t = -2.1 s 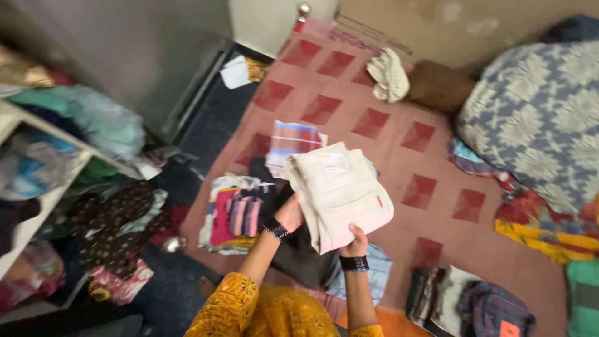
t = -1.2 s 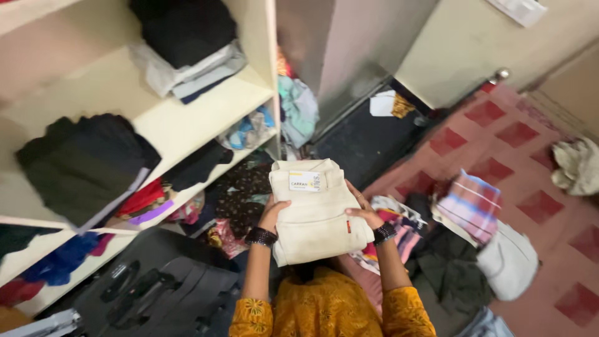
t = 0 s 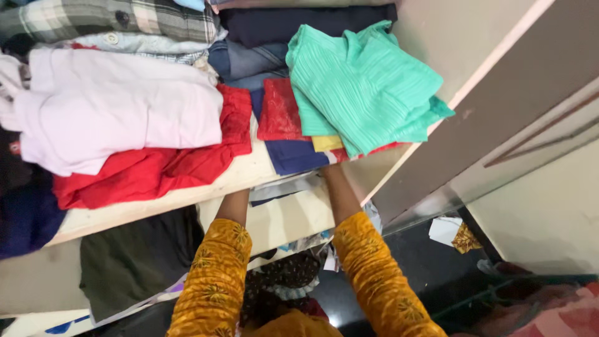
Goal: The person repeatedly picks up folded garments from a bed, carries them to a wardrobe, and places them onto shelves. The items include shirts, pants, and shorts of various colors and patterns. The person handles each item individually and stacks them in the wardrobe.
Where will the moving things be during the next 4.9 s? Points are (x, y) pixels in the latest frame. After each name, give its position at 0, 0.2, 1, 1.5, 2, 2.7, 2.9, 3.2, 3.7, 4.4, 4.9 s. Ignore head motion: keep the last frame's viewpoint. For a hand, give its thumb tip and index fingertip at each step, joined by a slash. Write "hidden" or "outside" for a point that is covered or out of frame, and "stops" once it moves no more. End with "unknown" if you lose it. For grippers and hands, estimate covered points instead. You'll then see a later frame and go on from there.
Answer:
folded light blue jeans: outside outside outside outside outside outside outside outside outside outside (244, 263)
left hand: (258, 153)/(241, 137) (269, 165)/(256, 150) (351, 312)/(359, 297) outside outside outside outside outside outside outside (248, 257)/(231, 226)
right hand: (313, 148)/(321, 131) (305, 161)/(312, 144) (384, 314)/(393, 303) outside outside outside outside outside outside outside (292, 257)/(316, 229)

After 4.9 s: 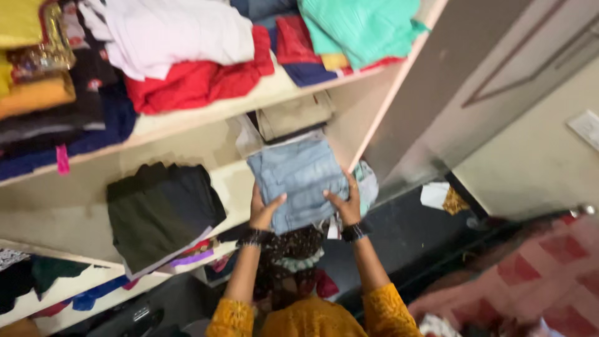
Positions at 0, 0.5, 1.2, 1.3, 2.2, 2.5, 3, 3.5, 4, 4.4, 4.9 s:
olive and charcoal folded shorts: (164, 213) (164, 213) (164, 213) (164, 213) (150, 207) (150, 212) (170, 214) (183, 213) (218, 213) (240, 202) (252, 198)
left hand: (285, 196)/(265, 173) (268, 106)/(254, 95) (204, 202)/(190, 189) (183, 228)/(168, 210) (175, 228)/(162, 219) (172, 256)/(160, 247) (117, 263)/(154, 241) (159, 232)/(156, 224) (197, 219)/(197, 211) (213, 209)/(213, 203) (230, 199)/(230, 195)
right hand: (325, 193)/(342, 168) (319, 101)/(329, 88) (228, 196)/(226, 175) (208, 219)/(205, 199) (196, 212)/(185, 214) (172, 211)/(179, 210) (204, 206)/(205, 208) (213, 210)/(213, 196) (237, 215)/(242, 203) (260, 198)/(265, 185) (270, 198)/(279, 172)

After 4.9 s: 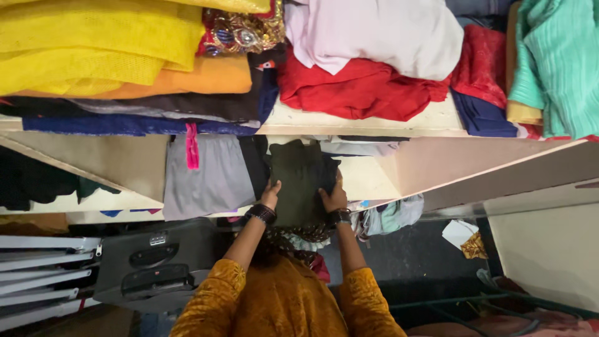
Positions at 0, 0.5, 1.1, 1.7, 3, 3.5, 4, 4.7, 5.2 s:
olive and charcoal folded shorts: (301, 181) (233, 167) (211, 164) (261, 179) (356, 277) outside outside outside outside
folded grey shorts: (208, 176) (208, 176) hidden hidden hidden hidden hidden outside hidden
left hand: (282, 175)/(281, 169) (189, 149)/(193, 156) (198, 175)/(168, 155) (245, 180)/(212, 176) (332, 274)/(334, 268) outside outside outside outside
right hand: (320, 188)/(339, 166) (267, 160)/(279, 138) (233, 170)/(265, 151) (286, 185)/(295, 180) (374, 300)/(387, 291) outside outside outside outside

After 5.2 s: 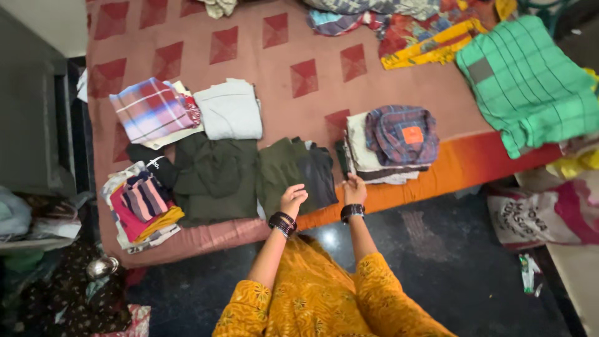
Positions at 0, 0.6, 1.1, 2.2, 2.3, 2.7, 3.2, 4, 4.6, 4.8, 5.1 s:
purple plaid shirt with orange tag: (402, 135) (402, 135) (403, 132) (407, 106) (400, 112) (400, 130) (389, 136) (391, 138) (439, 158) (435, 161) (441, 157)
left hand: (308, 191)/(304, 182) (340, 180)/(339, 175) (353, 164)/(342, 160) (361, 166)/(346, 160) (358, 164)/(348, 161) (360, 157)/(351, 160) (366, 158)/(354, 157) (381, 162)/(355, 160) (380, 172)/(356, 149) (375, 171)/(352, 150) (361, 167)/(339, 155)
right hand: (345, 178)/(350, 169) (384, 169)/(392, 149) (375, 175)/(376, 141) (400, 133)/(402, 118) (391, 142)/(393, 127) (376, 168)/(376, 137) (392, 169)/(393, 154) (397, 152)/(393, 152) (446, 167)/(435, 164) (435, 173)/(431, 174) (405, 162)/(398, 165)

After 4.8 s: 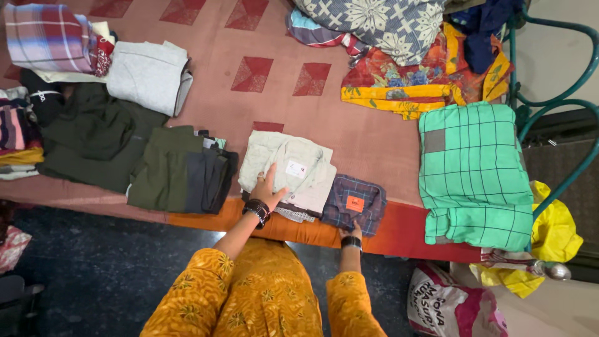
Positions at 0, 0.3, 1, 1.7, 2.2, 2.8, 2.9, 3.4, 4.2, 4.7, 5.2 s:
folded pale grey-green shirt: (287, 168) (287, 168) (293, 153) (288, 163) (262, 196) (0, 304) outside outside outside outside hidden
left hand: (287, 190)/(271, 160) (274, 181)/(255, 160) (270, 170)/(255, 174) (260, 169)/(245, 173) (237, 200)/(241, 185) (65, 280)/(75, 250) (25, 307)/(33, 276) outside outside outside outside
right hand: (356, 214)/(355, 214) (325, 192)/(318, 192) (306, 174)/(300, 179) (303, 188)/(305, 186) (303, 213)/(301, 203) (158, 216)/(135, 197) (108, 228)/(82, 213) outside outside outside outside

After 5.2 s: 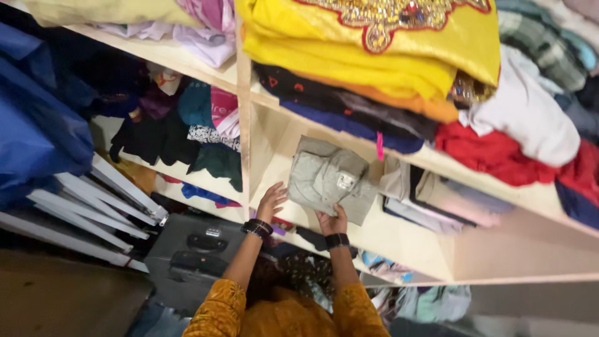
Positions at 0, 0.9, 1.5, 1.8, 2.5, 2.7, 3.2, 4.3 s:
folded pale grey-green shirt: (331, 180) (296, 148) (316, 145) (316, 145) hidden hidden hidden hidden
left hand: (280, 192)/(282, 181) (284, 221)/(279, 198) (285, 220)/(282, 198) (290, 239)/(299, 219) outside outside outside outside
right hand: (334, 202)/(331, 193) (309, 146)/(314, 145) (311, 178)/(311, 174) (320, 231)/(326, 222) outside outside outside outside

